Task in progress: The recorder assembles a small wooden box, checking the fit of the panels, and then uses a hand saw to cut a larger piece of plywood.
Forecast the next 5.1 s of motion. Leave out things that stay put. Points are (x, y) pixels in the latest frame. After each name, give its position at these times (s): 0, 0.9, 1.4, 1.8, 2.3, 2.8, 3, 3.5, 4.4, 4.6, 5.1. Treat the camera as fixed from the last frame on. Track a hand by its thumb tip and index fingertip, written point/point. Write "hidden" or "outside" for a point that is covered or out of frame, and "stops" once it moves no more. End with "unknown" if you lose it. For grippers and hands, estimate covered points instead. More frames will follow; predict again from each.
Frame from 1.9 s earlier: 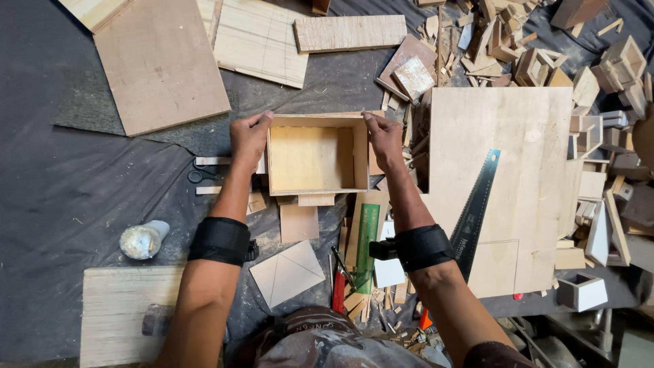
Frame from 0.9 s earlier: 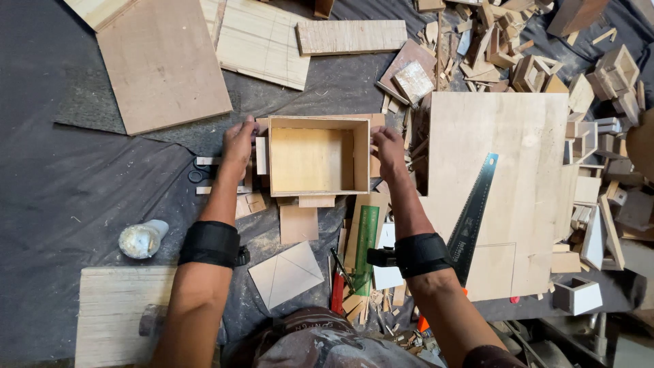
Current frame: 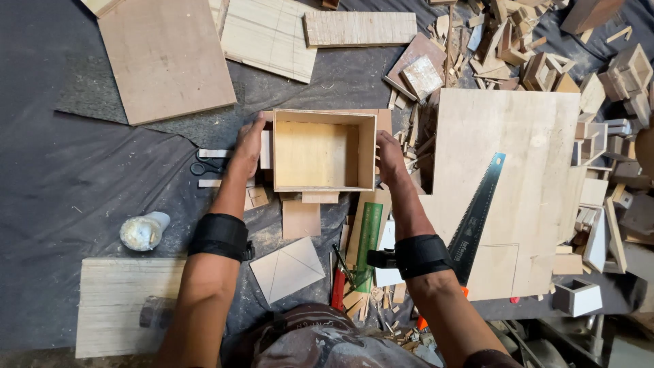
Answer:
thin plywood wall panel: (324, 117) (321, 118) (323, 117) (322, 120) (324, 123) (331, 126) (364, 119) (364, 119) (346, 118) (342, 117) (337, 117)
left hand: (261, 114)/(272, 120) (264, 106)/(266, 114) (275, 110)/(270, 109) (274, 115)/(272, 116) (281, 107)/(267, 91) (360, 124)/(358, 114) (364, 122)/(362, 114) (332, 161)/(338, 156) (335, 165)/(340, 158) stops
right hand: (373, 135)/(368, 134) (374, 113)/(377, 123) (373, 110)/(376, 121) (372, 112)/(375, 120) (401, 125)/(391, 134) (379, 139)/(385, 123) (379, 139)/(382, 123) (382, 135)/(381, 125) (385, 112)/(384, 124) stops

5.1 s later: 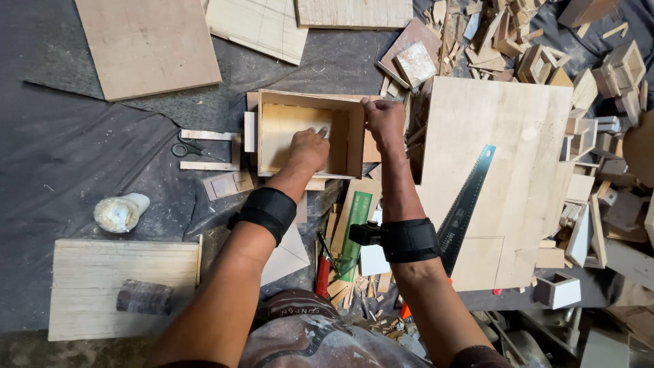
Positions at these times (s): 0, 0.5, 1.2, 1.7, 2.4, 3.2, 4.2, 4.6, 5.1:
small thin wooden stick: hidden hidden hidden hidden hidden (384, 114) (363, 122) (376, 133) (376, 133)
left hand: (316, 155)/(323, 145) (353, 133)/(342, 142) (357, 139)/(343, 142) (355, 140)/(342, 140) (353, 141)/(341, 138) (352, 145)/(339, 142) (358, 144)/(344, 142) stops
right hand: (364, 98)/(363, 111) (362, 102)/(362, 112) (375, 109)/(374, 112) (401, 143)/(403, 139) (404, 144)/(410, 131) (378, 126)/(384, 120) (361, 132)/(362, 125) (397, 131)/(396, 125) (403, 117)/(406, 113)

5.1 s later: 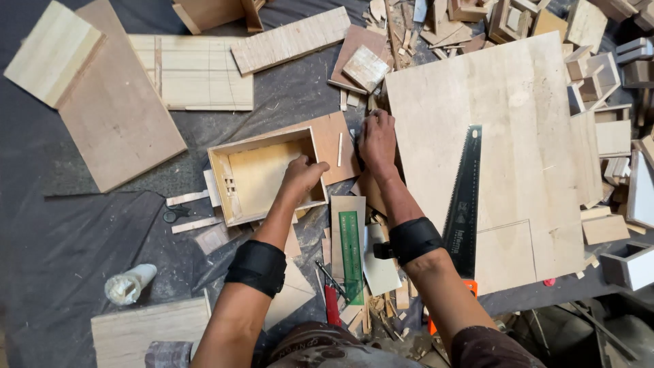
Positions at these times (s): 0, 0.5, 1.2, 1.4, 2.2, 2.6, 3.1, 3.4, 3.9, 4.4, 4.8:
thin plywood wall panel: (262, 142) (262, 142) (262, 142) (262, 142) (262, 142) (262, 142) (262, 142) (250, 140) (257, 135) (257, 131) (269, 129)
small thin wooden stick: (340, 149) (340, 149) (340, 149) (340, 149) hidden hidden (331, 143) (331, 139) (330, 133) (334, 148) hidden
left hand: (326, 167)/(316, 166) (327, 166)/(314, 166) (326, 166)/(312, 167) (326, 166)/(313, 167) (330, 168)/(316, 165) (334, 169)/(314, 165) (311, 149)/(310, 160) (291, 150)/(294, 133) (297, 143)/(309, 117) (289, 142)/(295, 126) (287, 169)/(294, 165)
right hand: (363, 127)/(366, 122) (373, 146)/(370, 141) (365, 143)/(357, 133) (364, 149)/(358, 137) (322, 146)/(317, 137) (324, 149)/(319, 138) (327, 141)/(328, 132) (329, 137)/(327, 129) (330, 133)/(328, 121) (334, 134)/(333, 131) (323, 140)/(321, 137)

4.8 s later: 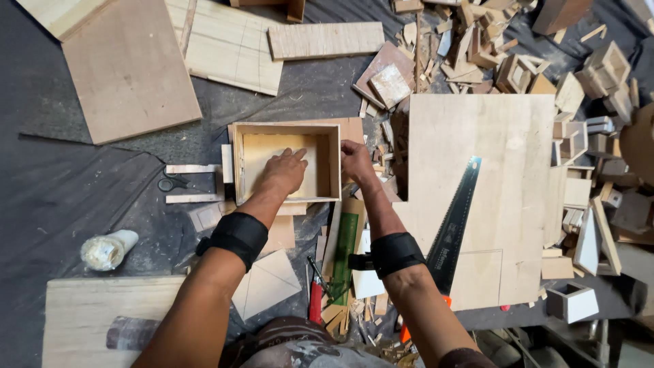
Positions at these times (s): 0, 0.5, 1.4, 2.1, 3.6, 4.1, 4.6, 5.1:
thin plywood wall panel: (287, 130) (287, 130) (287, 130) (287, 130) (291, 137) (298, 146) stops
left hand: (296, 173)/(301, 171) (297, 173)/(304, 167) (295, 177)/(311, 163) (339, 206)/(334, 204) (257, 143)/(253, 131) (238, 140)/(235, 120) (242, 189)/(248, 176) (241, 194)/(250, 176)
right hand: (334, 152)/(332, 148) (333, 153)/(333, 147) (348, 170)/(345, 166) (344, 200)/(342, 194) (331, 134)/(331, 128) (361, 127)/(356, 123) (354, 171)/(348, 170) (351, 171)/(345, 168)

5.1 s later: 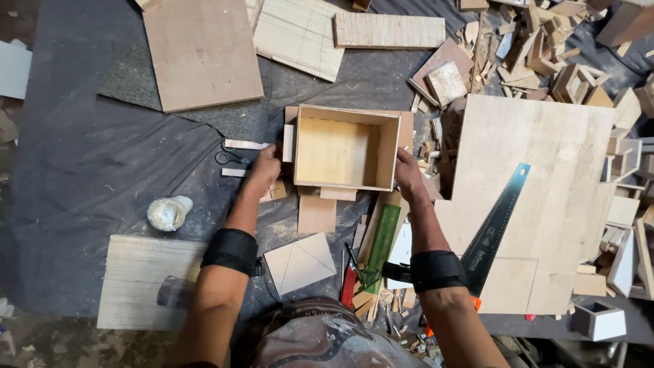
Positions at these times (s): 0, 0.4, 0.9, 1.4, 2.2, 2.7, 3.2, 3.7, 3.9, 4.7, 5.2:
left hand: (276, 164)/(287, 148) (279, 124)/(286, 118) (284, 122)/(292, 120) (287, 118)/(295, 117) (290, 124)/(296, 122) (293, 119)/(293, 128) (293, 121)/(294, 126) (302, 114)/(304, 114) (302, 118)/(301, 116) (300, 116)/(299, 113) (293, 96)/(291, 88)
right hand: (388, 154)/(381, 150) (389, 144)/(384, 140) (382, 148)/(383, 136) (384, 142)/(383, 137) (386, 140)/(382, 138) (396, 138)/(389, 140) (394, 137)/(388, 140) (396, 138)/(388, 140) (395, 140)/(386, 141) (392, 138)/(387, 134) (410, 137)/(408, 130)

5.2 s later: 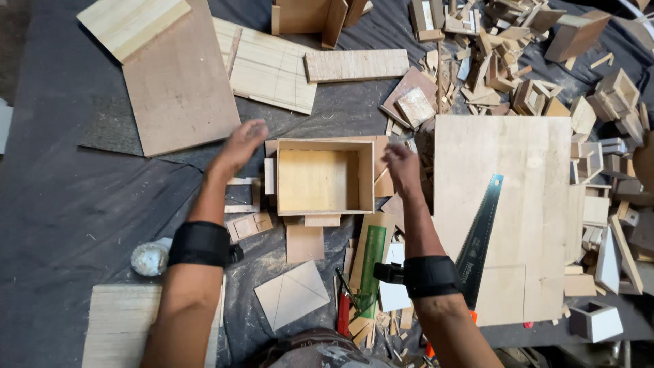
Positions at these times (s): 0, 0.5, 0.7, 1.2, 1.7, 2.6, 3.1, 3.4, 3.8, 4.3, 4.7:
left hand: (267, 130)/(265, 122) (350, 122)/(333, 124) (348, 126)/(326, 136) (342, 125)/(318, 137) (276, 139)/(279, 126) (260, 136)/(263, 128) (266, 147)/(270, 140) (267, 147)/(271, 143) (265, 144)/(271, 145) (229, 197)/(222, 179) (278, 297)/(277, 287)
right hand: (382, 156)/(380, 150) (327, 187)/(313, 176) (321, 186)/(308, 175) (318, 188)/(310, 176) (393, 145)/(391, 135) (377, 147)/(372, 141) (372, 150)/(369, 142) (367, 152)/(366, 144) (364, 150)/(364, 143) (413, 207)/(416, 201) (339, 284)/(336, 271)

